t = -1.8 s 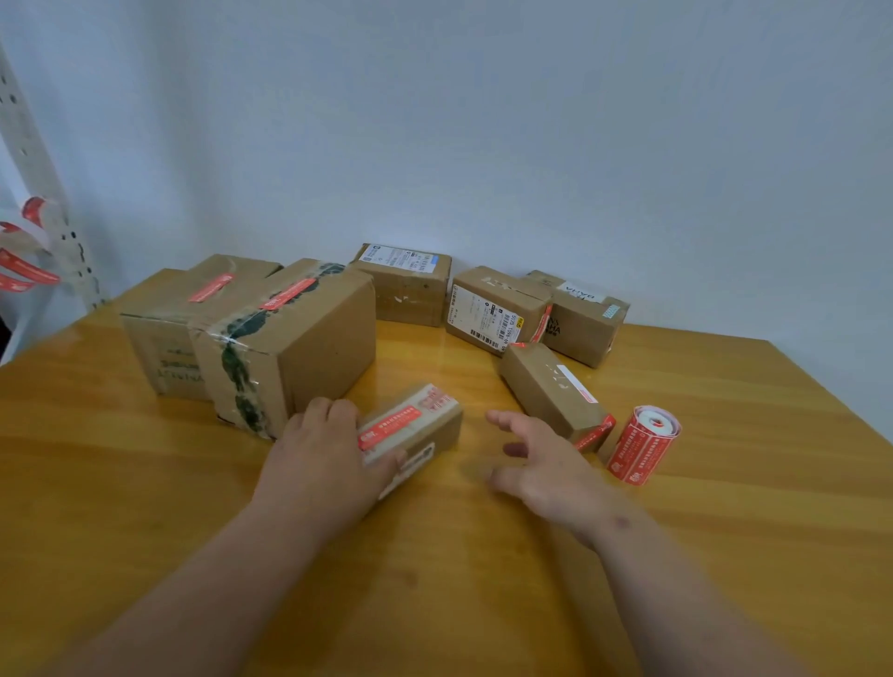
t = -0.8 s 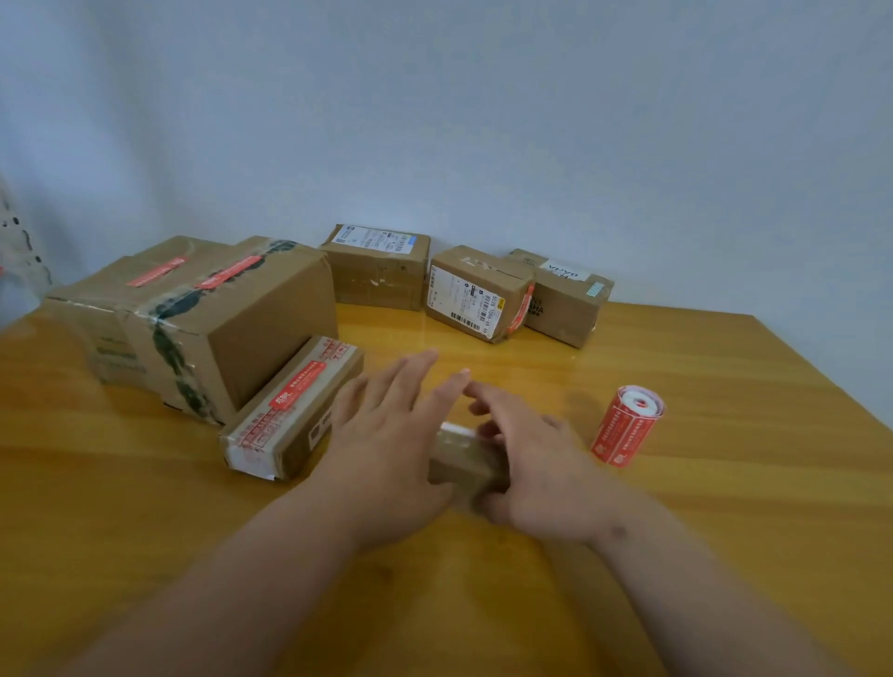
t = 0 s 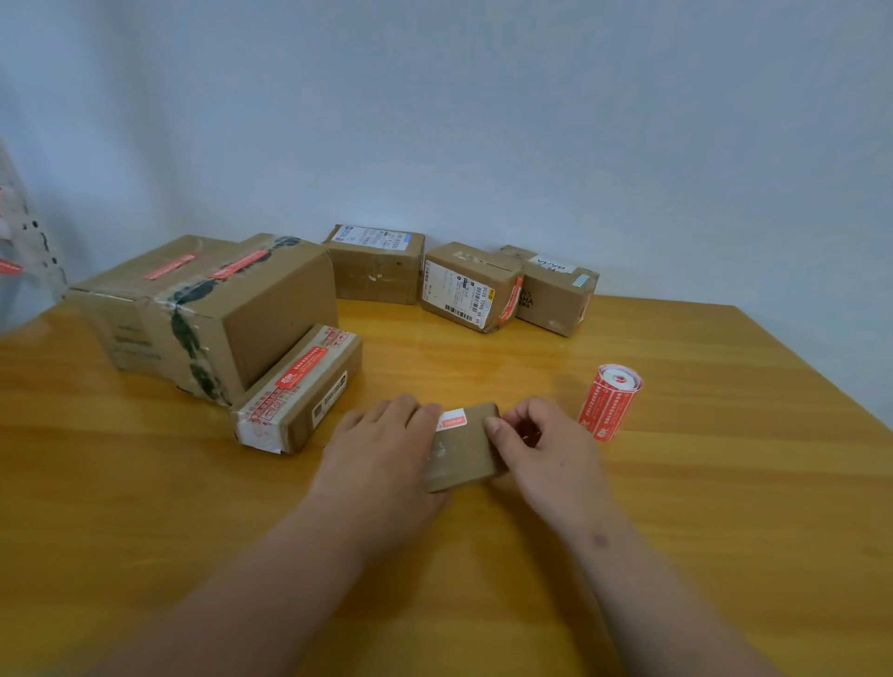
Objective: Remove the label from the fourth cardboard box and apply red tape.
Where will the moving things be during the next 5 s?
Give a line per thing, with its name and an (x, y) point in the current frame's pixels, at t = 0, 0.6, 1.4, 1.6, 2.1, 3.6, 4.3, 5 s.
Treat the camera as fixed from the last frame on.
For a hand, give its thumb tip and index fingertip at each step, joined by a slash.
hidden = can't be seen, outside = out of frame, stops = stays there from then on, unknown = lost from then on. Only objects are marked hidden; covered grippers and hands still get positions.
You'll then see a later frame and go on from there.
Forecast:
small flat cardboard box: (433, 449) (438, 431) (426, 417) (423, 415) (426, 397) (431, 459) stops
red sticker strip with white back: hidden (519, 391) (526, 383) (529, 380) (559, 358) (440, 402) (441, 423) (438, 436)
left hand: (462, 472)/(450, 385) (464, 463)/(440, 366) (447, 455)/(415, 364) (444, 450)/(410, 361) (435, 407)/(412, 363) (437, 406)/(438, 418) (413, 404)/(405, 425) (415, 410)/(405, 423)
right hand: (489, 414)/(503, 431) (526, 375)/(520, 393) (553, 366)/(543, 372) (561, 365)/(547, 370) (580, 348)/(568, 353) (427, 430)/(443, 412) (465, 397)/(468, 390) (466, 411)/(458, 407)

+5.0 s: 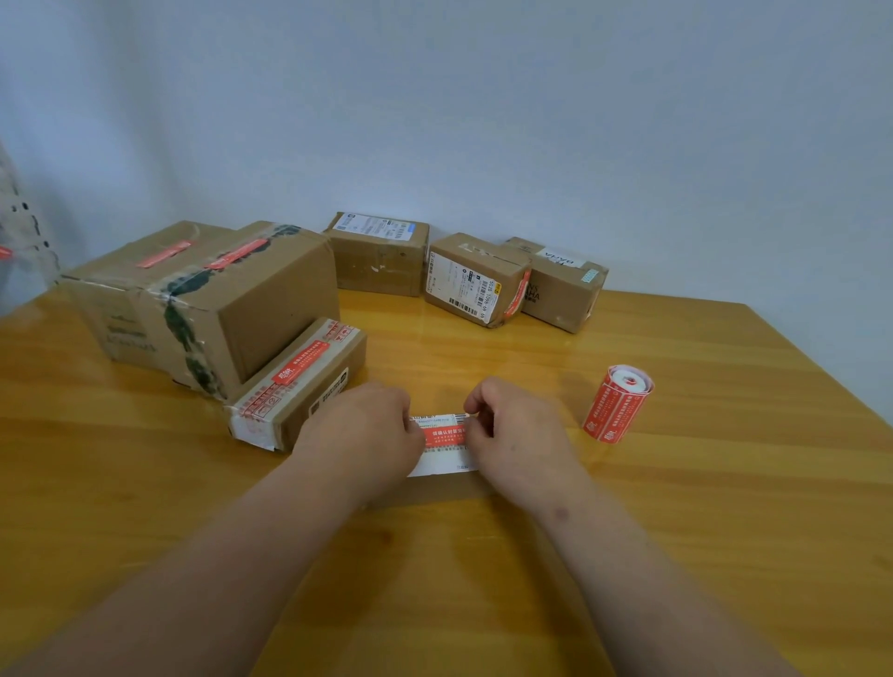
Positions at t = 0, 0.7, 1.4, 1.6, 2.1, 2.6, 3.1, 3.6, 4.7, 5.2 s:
small flat cardboard box: (438, 461) (435, 459) (436, 460) (437, 460) (453, 456) (436, 431) (442, 437) (437, 440) (427, 390) (427, 389)
red sticker strip with white back: (442, 437) (441, 438) (437, 439) (441, 439) (441, 436) (430, 423) (449, 429) (451, 431) (398, 392) (396, 389)
red sticker strip with white back: hidden hidden hidden hidden hidden (495, 396) hidden hidden (532, 367) (530, 360)
left hand: (419, 411)/(409, 424) (439, 430)/(404, 405) (418, 426)/(400, 401) (406, 412)/(395, 398) (451, 483)/(419, 397) (465, 463)/(436, 373) (461, 459)/(455, 369) (459, 461)/(455, 377) (445, 435)/(405, 349) (442, 431)/(402, 347)
right hand: (471, 413)/(463, 408) (444, 433)/(460, 410) (453, 420)/(464, 411) (478, 412)/(467, 412) (495, 424)/(497, 396) (478, 415)/(503, 382) (495, 400)/(505, 414) (505, 400)/(513, 419) (555, 366)/(521, 367) (560, 354)/(519, 359)

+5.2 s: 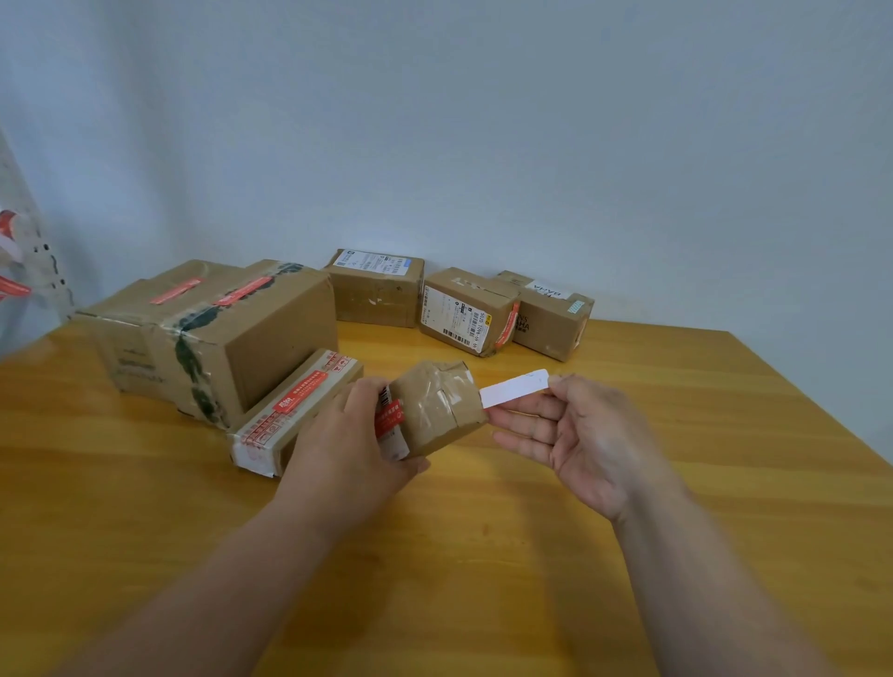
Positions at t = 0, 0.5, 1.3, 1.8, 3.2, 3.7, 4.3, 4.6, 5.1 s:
small flat cardboard box: (416, 415) (420, 411) (417, 473) (417, 473) (417, 473) (411, 476) stops
red sticker strip with white back: (513, 388) (505, 376) (491, 399) (448, 400) (418, 442) (424, 455) (425, 461) stops
left hand: (433, 456)/(395, 376) (438, 459)/(406, 369) (425, 545)/(397, 583) (441, 384)/(439, 400) (394, 425)/(390, 391) (395, 442)/(401, 433) (384, 448)/(387, 422) (419, 442)/(390, 428) (413, 453)/(387, 424)
right hand: (542, 382)/(503, 387) (532, 376)/(493, 378) (517, 395)/(492, 391) (454, 382)/(448, 406) (453, 425)/(443, 419) (446, 441)/(438, 441) (458, 450)/(457, 421) (413, 444)/(444, 438) (425, 458)/(438, 440)

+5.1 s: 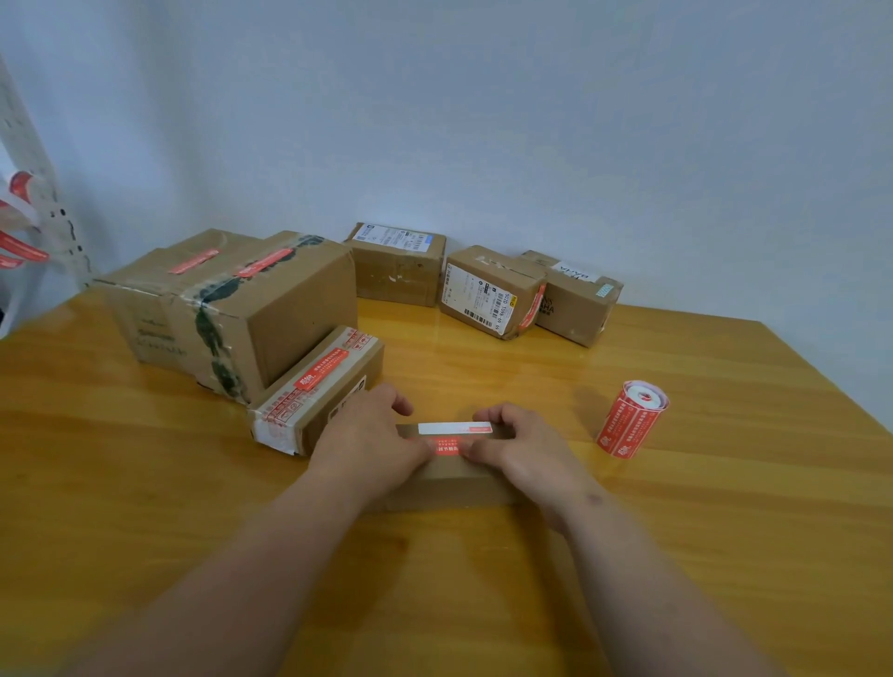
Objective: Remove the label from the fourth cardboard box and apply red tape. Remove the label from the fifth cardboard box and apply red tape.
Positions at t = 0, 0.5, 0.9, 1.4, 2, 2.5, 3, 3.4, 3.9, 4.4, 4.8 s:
small flat cardboard box: (442, 466) (447, 468) (440, 456) (355, 383) (367, 351) stops
cardboard box with white and yellow shipping label: (493, 292) (493, 292) (493, 292) (493, 292) (493, 283) (490, 286) (507, 360) (505, 400) (467, 420) (461, 414) (458, 412)
red sticker strip with white back: (445, 447) (443, 448) (447, 441) hidden hidden (371, 338) stops
red sticker strip with white back: (533, 307) (533, 307) (533, 307) (533, 307) hidden hidden hidden (544, 366) (510, 370) (501, 368) (519, 367)
left hand: (437, 436)/(411, 405) (422, 422)/(409, 402) (442, 466)/(417, 417) (388, 397)/(399, 336) (426, 373)/(415, 336) (446, 356)/(445, 307) (514, 382)/(506, 258) (526, 452)/(484, 319) (488, 497)/(430, 368) (481, 483)/(425, 362) (474, 480)/(416, 362)
right hand: (450, 442)/(462, 424) (466, 436)/(466, 432) (472, 484)/(465, 405) (405, 399)/(391, 345) (501, 305)/(522, 256) (481, 311)/(499, 270) (525, 389)/(522, 288) (553, 380)/(568, 328) (516, 375)/(522, 387) (521, 369)/(515, 394) (537, 353)/(542, 379)

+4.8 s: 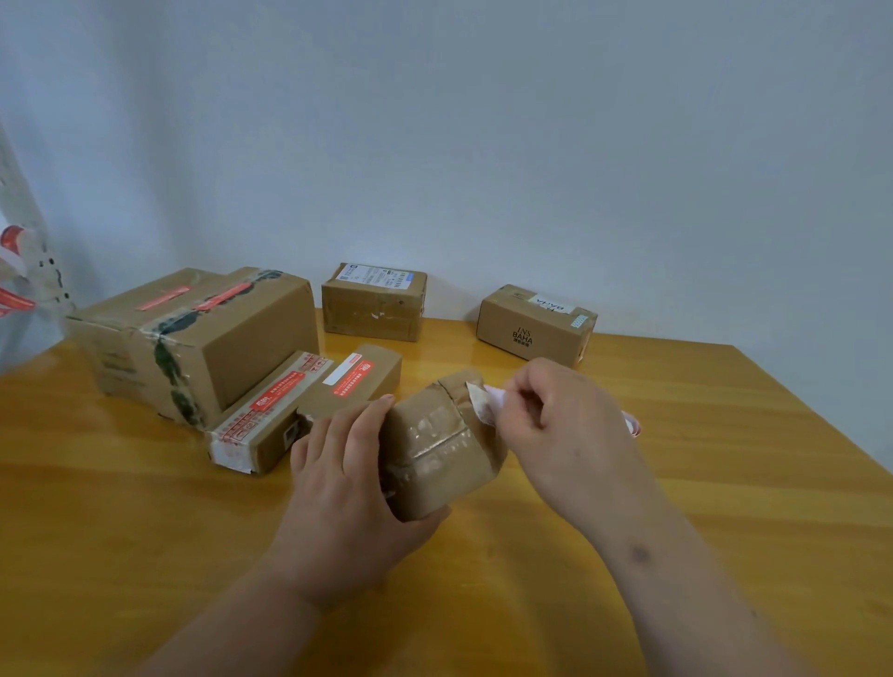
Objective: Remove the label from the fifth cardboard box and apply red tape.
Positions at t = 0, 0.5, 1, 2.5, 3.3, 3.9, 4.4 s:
cardboard box with white and yellow shipping label: (433, 447) (430, 441) (442, 454) (436, 495) (436, 495) (432, 487) (432, 488)
red sticker strip with white back: (494, 399) (523, 384) (554, 376) hidden (440, 431) (440, 443) (442, 447)
left hand: (448, 515)/(390, 399) (433, 519)/(373, 407) (443, 511)/(360, 382) (438, 387)/(434, 417) (408, 420)/(395, 448) (410, 417)/(399, 439) (416, 421)/(404, 439)
right hand: (502, 387)/(508, 413) (563, 372)/(535, 371) (583, 378)/(561, 364) (444, 418)/(420, 413) (476, 407)/(470, 400) (468, 419)/(457, 417) (466, 421)/(459, 420)

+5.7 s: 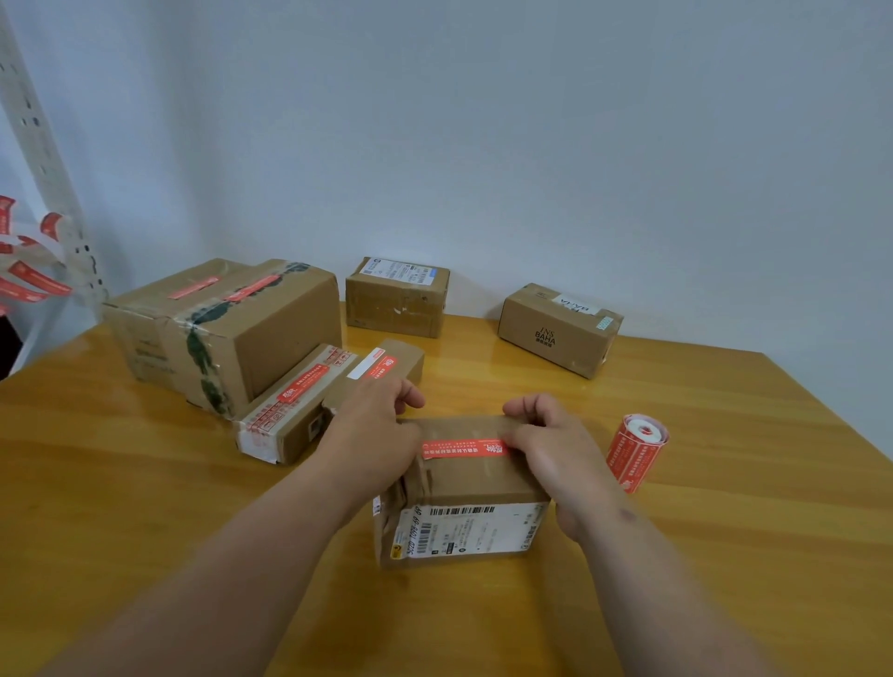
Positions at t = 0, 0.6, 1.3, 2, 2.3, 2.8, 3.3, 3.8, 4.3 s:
cardboard box with white and yellow shipping label: (460, 490) (466, 493) (506, 431) (493, 431) (494, 429) (488, 428) (494, 428) (474, 455) (466, 473)
red sticker strip with white back: (463, 448) (468, 452) (441, 415) (443, 429) (445, 428) (440, 430) (434, 443) hidden hidden
red sticker strip with white back: hidden hidden (524, 372) (494, 401) (499, 400) (530, 387) (628, 354) (567, 391) (548, 380)
left hand: (432, 425)/(428, 399) (441, 430)/(433, 387) (492, 494)/(453, 376) (484, 491)/(455, 340) (479, 484)/(458, 337) (484, 488)/(447, 341) (486, 495)/(423, 343) (440, 516)/(386, 406) (419, 477)/(377, 420)
right hand: (490, 423)/(497, 405) (514, 429)/(510, 408) (573, 388)/(530, 396) (502, 410)/(485, 408) (512, 408)/(503, 419) (546, 381)/(544, 407) (648, 377)/(634, 356) (581, 403)/(574, 389) (572, 384)/(554, 372)

